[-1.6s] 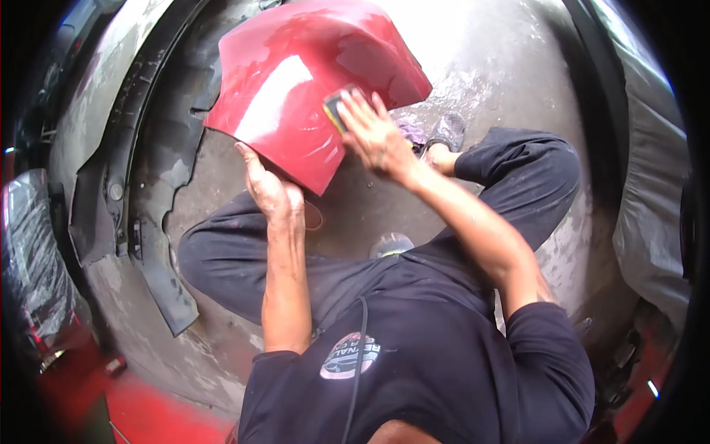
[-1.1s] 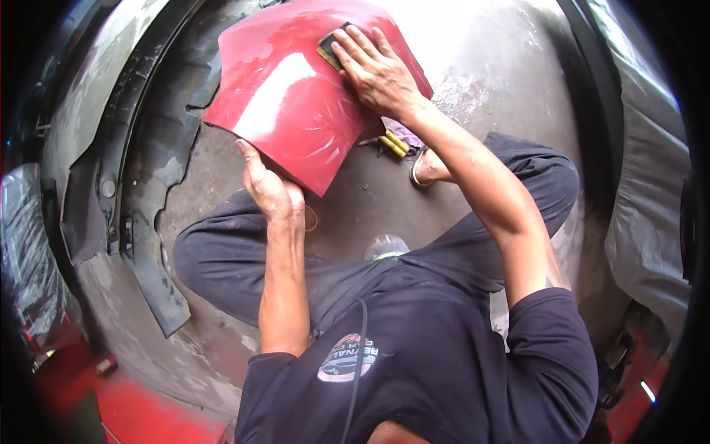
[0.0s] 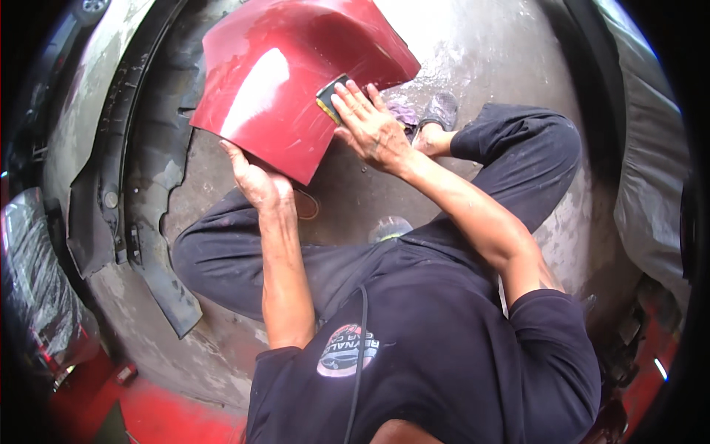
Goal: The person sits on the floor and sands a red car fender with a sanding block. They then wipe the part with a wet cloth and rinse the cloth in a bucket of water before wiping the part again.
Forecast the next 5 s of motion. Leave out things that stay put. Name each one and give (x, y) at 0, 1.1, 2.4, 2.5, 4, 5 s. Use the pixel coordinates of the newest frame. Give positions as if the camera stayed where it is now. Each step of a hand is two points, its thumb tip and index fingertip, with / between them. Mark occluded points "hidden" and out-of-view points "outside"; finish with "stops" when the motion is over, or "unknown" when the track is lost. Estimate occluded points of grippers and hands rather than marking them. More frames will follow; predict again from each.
red car fender panel: (297, 78) (300, 75) (279, 63) (280, 60) (293, 74) (279, 54)
black and yellow sanding block: (335, 99) (288, 118) (240, 137) (262, 149) (315, 136) (277, 66)
left hand: (217, 141)/(239, 116) (219, 140)/(242, 114) (230, 139)/(243, 117) (229, 140)/(245, 118) (218, 141)/(239, 116) (233, 140)/(254, 120)
right hand: (341, 126)/(336, 93) (297, 144)/(287, 108) (260, 158)/(239, 131) (281, 169)/(259, 141) (326, 162)/(319, 126) (295, 86)/(280, 63)

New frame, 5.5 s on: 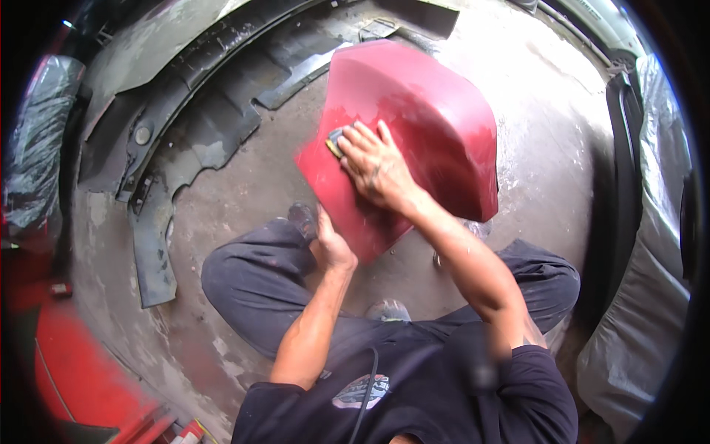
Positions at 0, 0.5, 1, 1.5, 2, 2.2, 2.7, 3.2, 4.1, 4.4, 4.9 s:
red car fender panel: (399, 139) (391, 140) (384, 147) (380, 182) (369, 164) (372, 170) (373, 172) stops
black and yellow sanding block: (341, 143) (352, 151) (469, 104) (464, 173) (451, 177) (461, 169) (456, 137) (450, 107) (422, 154) (411, 135) (423, 152)
left hand: (314, 208)/(327, 193) (301, 214)/(315, 200) (302, 193)/(305, 185) (291, 234)/(287, 226) (318, 141)/(305, 139) (324, 148)/(317, 153) (323, 153)/(319, 160) (330, 142)/(322, 152) (337, 98)/(329, 109) stops
right hand: (348, 169)/(341, 145) (384, 172)/(377, 145) (475, 112)/(464, 114) (466, 185)/(458, 174) (453, 189)/(446, 178) (473, 174)/(471, 162) (412, 128)/(412, 131) (457, 107)/(452, 99) (418, 171)/(422, 144) (414, 154)/(416, 130) (420, 164)/(423, 140)

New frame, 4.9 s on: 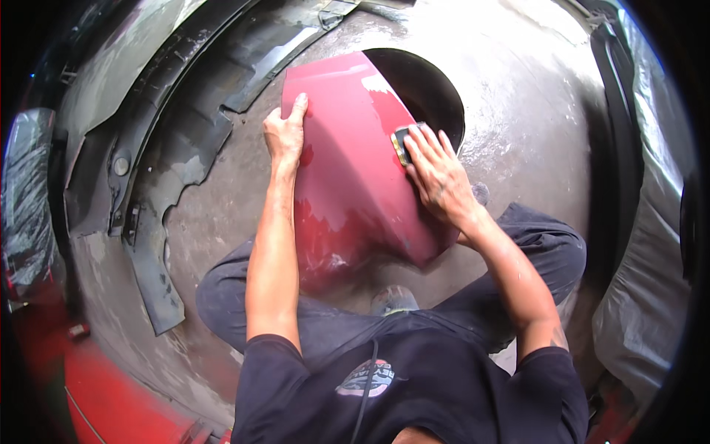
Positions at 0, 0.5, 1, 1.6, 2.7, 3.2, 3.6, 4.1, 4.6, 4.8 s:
red car fender panel: (361, 172) (367, 170) (364, 173) (360, 173) (361, 173) (345, 181) (340, 177) (355, 177) (367, 175) (370, 174)
black and yellow sanding block: (406, 144) (387, 100) (372, 79) (406, 136) (360, 69) (372, 115) (383, 127) (393, 123) (392, 118) (362, 63)
right hand: (404, 158)/(404, 130) (387, 119)/(388, 92) (375, 106)/(377, 80) (403, 153)/(406, 123) (361, 93)/(368, 71) (370, 145)/(384, 116) (385, 151)/(398, 121) (393, 141)/(397, 114) (390, 133)/(388, 105) (362, 82)/(364, 60)

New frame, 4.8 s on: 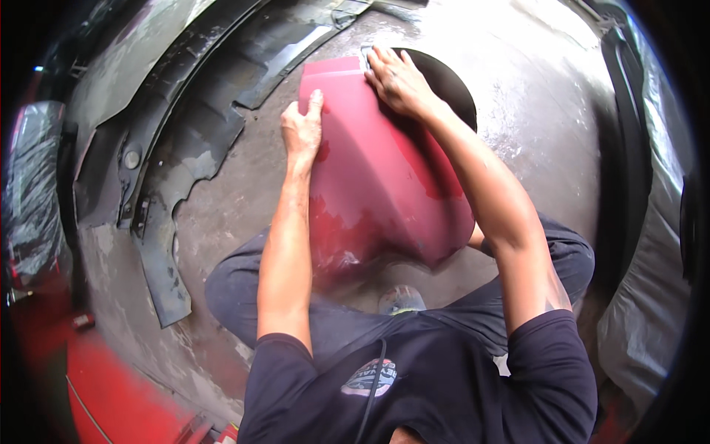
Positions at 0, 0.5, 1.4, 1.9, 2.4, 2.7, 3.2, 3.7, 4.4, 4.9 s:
red car fender panel: (377, 172) (381, 171) (369, 173) (365, 184) (376, 182) (379, 184) (394, 182) (384, 170) (379, 171) (381, 166)
black and yellow sanding block: (371, 61) (377, 66) (381, 85) (380, 85) (372, 91) (377, 86) (346, 105) (320, 176) (336, 81) (325, 127)
left hand: (318, 93)/(314, 109) (318, 92)/(314, 109) (301, 111)/(305, 118) (311, 222)/(311, 231) (305, 186)/(306, 197) (308, 219)/(323, 212) (321, 222)/(324, 211) (303, 220)/(316, 214) (304, 219)/(320, 214) (286, 220)/(314, 205)
right hand: (370, 81)/(372, 58) (375, 92)/(378, 70) (386, 101)/(383, 76) (384, 96)/(378, 77) (386, 109)/(377, 85) (377, 107)/(373, 81) (333, 143)/(329, 111) (327, 203)/(319, 171) (328, 122)/(323, 91) (324, 165)/(315, 137)

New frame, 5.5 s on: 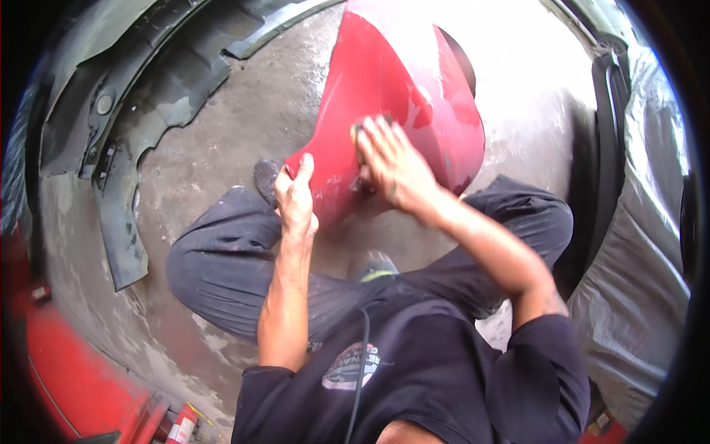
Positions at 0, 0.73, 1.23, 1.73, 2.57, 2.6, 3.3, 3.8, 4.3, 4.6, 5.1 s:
red car fender panel: (388, 111) (391, 105) (384, 107) (362, 117) (373, 110) (370, 110) (379, 106) (388, 107) (381, 97) (401, 98) (400, 103)
black and yellow sanding block: (368, 132) (345, 76) (415, 101) (451, 40) (421, 59) (416, 66) (387, 34) (356, 33) (320, 102) (328, 77) (357, 56)
left hand: (303, 158)/(307, 152) (297, 159)/(300, 154) (297, 156)/(295, 153) (257, 166)/(255, 155) (274, 159)/(277, 155) (276, 160)/(278, 156) (300, 150)/(298, 146) (301, 140)/(303, 138) (255, 147)/(295, 128) (273, 139)/(309, 123) (304, 147)/(306, 136)
right hand: (365, 152)/(365, 116) (336, 113)/(340, 78) (408, 126)/(407, 93) (451, 43)/(444, 39) (421, 78)/(418, 58) (415, 91)/(414, 66) (380, 56)/(379, 32) (336, 68)/(340, 39) (317, 138)/(311, 105) (318, 116)/(318, 86) (337, 89)/(342, 58)

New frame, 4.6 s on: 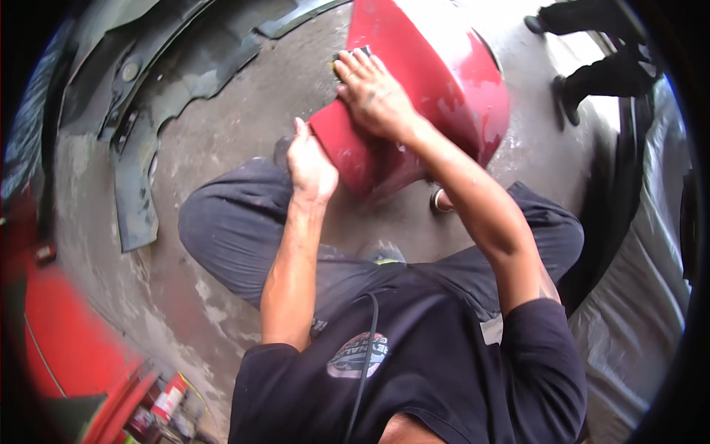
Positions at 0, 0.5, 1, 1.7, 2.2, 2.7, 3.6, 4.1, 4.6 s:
red car fender panel: (419, 89) (419, 93) (421, 94) (413, 76) (385, 80) (384, 77) (376, 82) (383, 78) (389, 72)
black and yellow sanding block: (349, 63) (379, 45) (392, 88) (385, 107) (387, 106) hidden hidden (386, 103) (388, 104)
left hand: (292, 119)/(328, 106) (322, 128)/(324, 119) (351, 159)/(350, 151) (339, 116)/(350, 109) (346, 117)/(371, 129) (352, 109)/(374, 109) (359, 114)/(375, 109) (360, 112)/(374, 109) (364, 114)/(375, 121)
right hand: (338, 100)/(339, 71) (358, 76)/(365, 46) (368, 119)/(374, 85) (372, 156)/(375, 115) (387, 143)/(380, 107) unknown

